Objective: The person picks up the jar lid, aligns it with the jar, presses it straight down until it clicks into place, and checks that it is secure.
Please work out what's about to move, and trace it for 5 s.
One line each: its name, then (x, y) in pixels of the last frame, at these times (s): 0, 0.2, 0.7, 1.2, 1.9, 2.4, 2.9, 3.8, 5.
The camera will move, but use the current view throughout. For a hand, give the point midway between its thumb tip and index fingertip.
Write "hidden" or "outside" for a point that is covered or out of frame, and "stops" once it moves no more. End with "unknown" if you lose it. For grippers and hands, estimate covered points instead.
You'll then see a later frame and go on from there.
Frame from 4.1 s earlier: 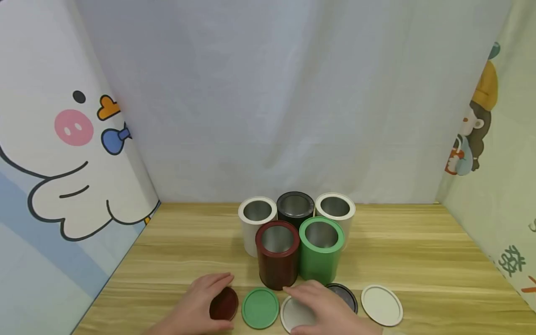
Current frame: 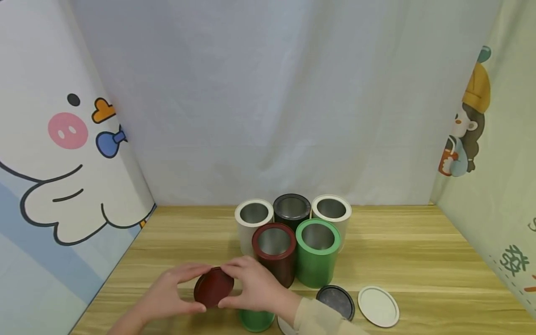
dark red lid: (214, 288) (214, 284) (221, 267) (241, 255) (268, 242) (273, 237) stops
left hand: (211, 279) (210, 276) (215, 261) (234, 249) (260, 237) (266, 232) stops
right hand: (220, 277) (220, 274) (228, 260) (247, 249) (272, 237) (278, 231) stops

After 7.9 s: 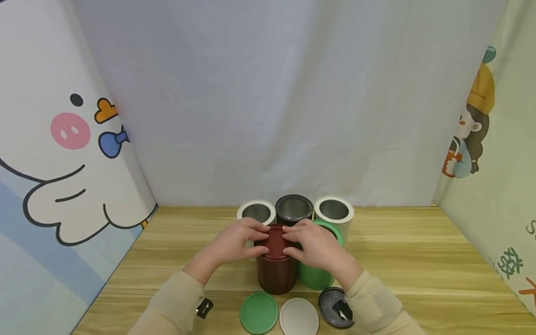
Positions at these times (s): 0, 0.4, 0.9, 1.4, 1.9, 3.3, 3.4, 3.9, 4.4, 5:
left hand: (265, 239) (265, 239) (264, 238) (260, 236) (250, 247) (254, 297) (254, 299) (255, 302) stops
right hand: (280, 240) (280, 240) (279, 240) (286, 245) (288, 258) (278, 300) (277, 302) (271, 304) stops

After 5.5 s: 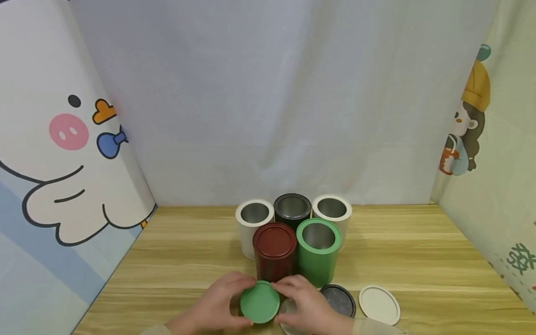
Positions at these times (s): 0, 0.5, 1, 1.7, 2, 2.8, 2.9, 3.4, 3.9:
green lid: (260, 301) (263, 295) (264, 287) (270, 276) (276, 270) (298, 258) (301, 257) (311, 251) (316, 244)
left hand: (254, 296) (256, 288) (256, 282) (261, 272) (265, 267) (288, 254) (291, 253) (299, 247) (303, 242)
right hand: (269, 293) (271, 287) (272, 281) (277, 271) (282, 265) (301, 254) (304, 253) (313, 247) (317, 241)

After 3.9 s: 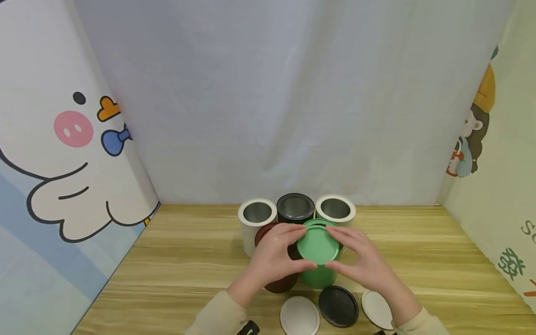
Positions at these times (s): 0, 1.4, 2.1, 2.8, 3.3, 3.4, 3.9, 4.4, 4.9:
green lid: (318, 245) (324, 234) stops
left hand: (306, 243) (314, 231) (310, 231) stops
right hand: (320, 242) (325, 230) (327, 229) (324, 233) stops

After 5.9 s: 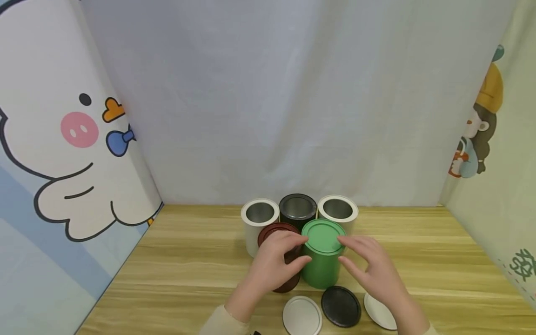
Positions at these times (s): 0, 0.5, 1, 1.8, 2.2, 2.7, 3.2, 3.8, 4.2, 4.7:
left hand: (304, 244) (290, 255) (281, 265) (289, 295) (290, 300) (292, 305) (294, 307) (291, 307) stops
right hand: (331, 244) (328, 256) (322, 265) (309, 292) (305, 297) (303, 302) stops

